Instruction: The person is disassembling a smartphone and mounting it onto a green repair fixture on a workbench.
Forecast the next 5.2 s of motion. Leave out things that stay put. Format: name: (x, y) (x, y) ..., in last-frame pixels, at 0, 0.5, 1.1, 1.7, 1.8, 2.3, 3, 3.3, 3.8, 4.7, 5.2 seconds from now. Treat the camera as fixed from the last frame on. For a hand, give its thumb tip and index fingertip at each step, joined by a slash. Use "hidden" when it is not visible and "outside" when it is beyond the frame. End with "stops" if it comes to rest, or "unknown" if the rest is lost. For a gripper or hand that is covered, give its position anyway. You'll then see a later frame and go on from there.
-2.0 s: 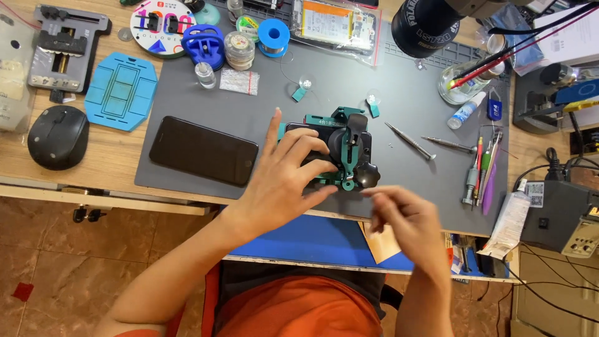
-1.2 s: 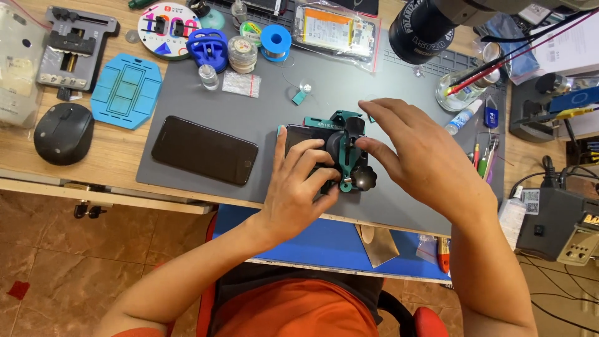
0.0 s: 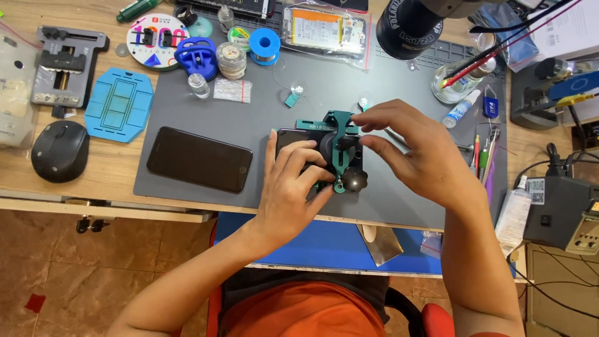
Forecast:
left hand: (333, 180)/(328, 179) (329, 182)/(328, 180) (330, 182)/(330, 177) (335, 184)/(333, 179) (336, 184)/(333, 180) (336, 182)/(334, 180) (333, 181)/(331, 182) (333, 184)/(331, 183) (334, 186)/(332, 158) (342, 189)/(345, 160) (334, 184)/(343, 161)
right hand: (363, 143)/(355, 120) (365, 142)/(358, 134) (352, 163)/(347, 131) (347, 168)/(348, 133) (344, 170)/(349, 137) (343, 171)/(347, 138) (345, 172)/(347, 137) (354, 166)/(351, 136) (375, 147)/(348, 112) (340, 201)/(361, 162) (347, 206)/(350, 166)

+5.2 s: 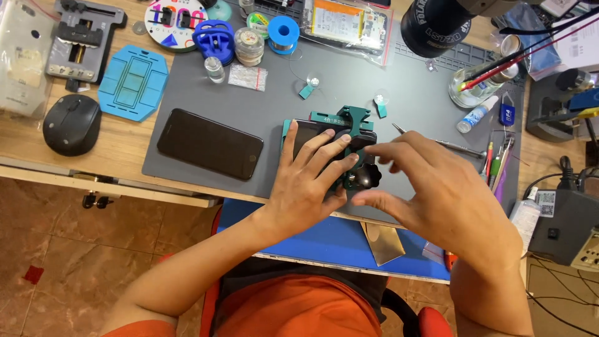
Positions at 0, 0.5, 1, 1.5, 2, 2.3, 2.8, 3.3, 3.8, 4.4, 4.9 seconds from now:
green repair fixture with black knob: (344, 148) (337, 145) (331, 140) (339, 137) (326, 141) (344, 148) (363, 146) (360, 148) (352, 146) (362, 154) (360, 151)
black smartphone: (316, 140) (316, 138) (316, 133) (321, 134) (317, 134) (316, 141) (329, 139) (339, 140) (332, 139) stops
left hand: (344, 179)/(355, 157) (344, 180)/(357, 156) (344, 180)/(356, 157) (348, 183)/(357, 156) (347, 182)/(355, 157) (346, 181)/(357, 159) (341, 182)/(354, 158) (346, 175)/(357, 158) (342, 180)/(346, 159) (347, 178)/(351, 164) (346, 179)/(345, 164)
right hand: (358, 201)/(365, 161) (370, 203)/(338, 165) (370, 199)/(358, 167) (361, 206)/(354, 152) (363, 208)/(341, 166) (400, 186)/(413, 169) (372, 179)/(367, 171) (415, 168)/(413, 159) (411, 159)/(421, 128) (372, 119)/(363, 109) (382, 118)/(375, 103)

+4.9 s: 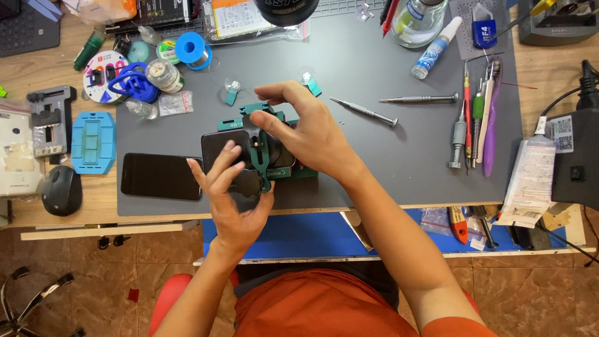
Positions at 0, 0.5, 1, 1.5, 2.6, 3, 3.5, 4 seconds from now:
green repair fixture with black knob: (260, 150) (263, 148) (256, 144) (248, 145) (235, 152) (227, 155) (216, 158) (217, 157)
black smartphone: (232, 150) (235, 149) (239, 148) (249, 148) (246, 142) (246, 141) (233, 144) (241, 140)
left hand: (268, 179)/(249, 167) (265, 179)/(267, 178) (260, 182)/(256, 180) (262, 181)/(256, 180) (258, 182)/(250, 179) (258, 192)/(236, 182) (214, 181)/(214, 191) (240, 180)/(242, 188)
right hand: (257, 113)/(259, 95) (317, 104)/(311, 98) (271, 192)/(228, 187) (240, 209)/(246, 164) (245, 204)/(263, 159) (270, 201)/(245, 162) (285, 197)/(286, 157) (290, 198)/(297, 144)

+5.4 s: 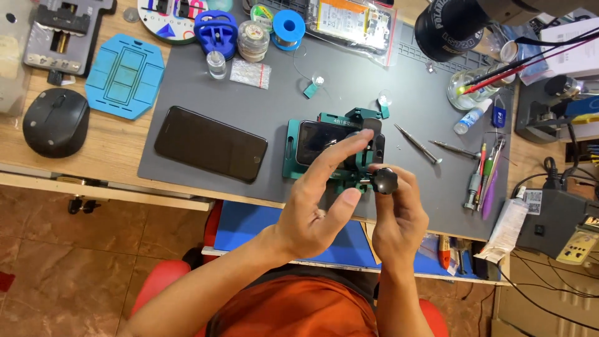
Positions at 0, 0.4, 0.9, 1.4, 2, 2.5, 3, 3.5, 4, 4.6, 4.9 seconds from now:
green repair fixture with black knob: (344, 150) (367, 150) (365, 155) (372, 159) (386, 157) (396, 156) (394, 159) (395, 157) (398, 160) (388, 157) (385, 158)
left hand: (354, 189)/(366, 142) (362, 270)/(381, 230) (361, 189)/(383, 177) (374, 191)/(376, 184) (393, 199)/(368, 188) (376, 193)/(388, 188) (382, 193)/(371, 189) (379, 192)/(387, 183) (384, 194)/(374, 188) (379, 192)/(367, 190) (373, 189)/(369, 188)
right hand: (386, 188)/(385, 171) (456, 198)/(446, 112) (471, 169)/(459, 122) (442, 154)/(430, 145) (429, 157)/(418, 152) (431, 159)/(421, 155) (430, 161)/(419, 157) (403, 189)/(395, 180) (371, 216)/(355, 195) (377, 222)/(359, 187) (381, 223)/(361, 184)

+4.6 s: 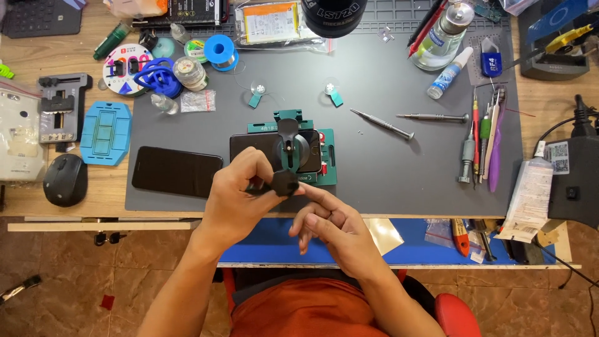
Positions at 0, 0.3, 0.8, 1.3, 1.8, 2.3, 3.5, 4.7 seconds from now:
green repair fixture with black knob: (290, 152) (288, 153) (288, 151) (289, 152) (288, 154) (287, 153) (274, 149) (283, 150)
left hand: (293, 189)/(273, 189) (288, 186)/(276, 187) (281, 188)/(296, 174) (297, 184)/(267, 188) (288, 177)/(287, 172) (288, 176)/(281, 181) (285, 184)/(273, 183) (281, 190)/(283, 163)
right hand: (308, 218)/(295, 185) (309, 219)/(297, 182) (318, 215)/(295, 190) (317, 215)/(291, 187) (313, 216)/(295, 186) (319, 204)/(312, 185) (264, 202)/(304, 171) (299, 179)/(297, 177)

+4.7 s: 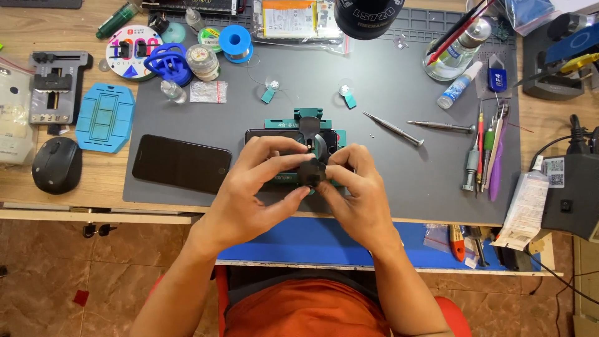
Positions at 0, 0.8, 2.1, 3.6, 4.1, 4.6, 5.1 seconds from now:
green repair fixture with black knob: (307, 148) (305, 152) (299, 151) (298, 152) stops
left hand: (305, 187)/(310, 160) (298, 180)/(288, 155) (303, 182)/(292, 158) (271, 185)/(302, 186) (270, 182)/(273, 183) (265, 186)/(262, 162) (265, 186)/(263, 138)
right hand: (317, 177)/(316, 176) (310, 179)/(313, 171) (311, 179)/(315, 171) (309, 178)/(306, 172) (309, 181)/(304, 169) (311, 178)/(303, 169) (311, 180)/(308, 176)

